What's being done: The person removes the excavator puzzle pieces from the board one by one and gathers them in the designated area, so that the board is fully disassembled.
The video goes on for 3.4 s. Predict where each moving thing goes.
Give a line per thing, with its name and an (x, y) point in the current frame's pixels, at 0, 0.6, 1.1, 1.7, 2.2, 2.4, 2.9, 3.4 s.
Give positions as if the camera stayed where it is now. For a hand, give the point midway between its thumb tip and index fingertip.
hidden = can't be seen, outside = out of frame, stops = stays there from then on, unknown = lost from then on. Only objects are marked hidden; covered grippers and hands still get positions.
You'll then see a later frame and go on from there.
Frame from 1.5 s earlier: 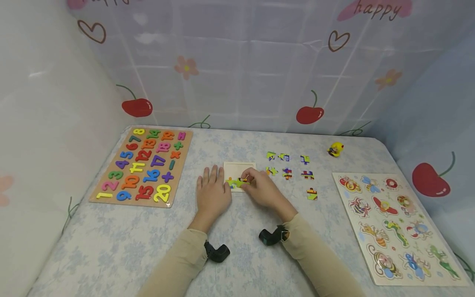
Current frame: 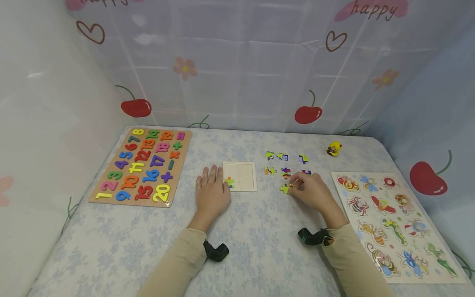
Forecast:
green jigsaw corner piece: (230, 182) (230, 182) (230, 182) (229, 183) (229, 181) (234, 178) (262, 181) (269, 186)
right hand: (292, 188) (281, 182) (256, 178) (232, 181) (232, 181) (237, 178) (264, 180) (271, 185)

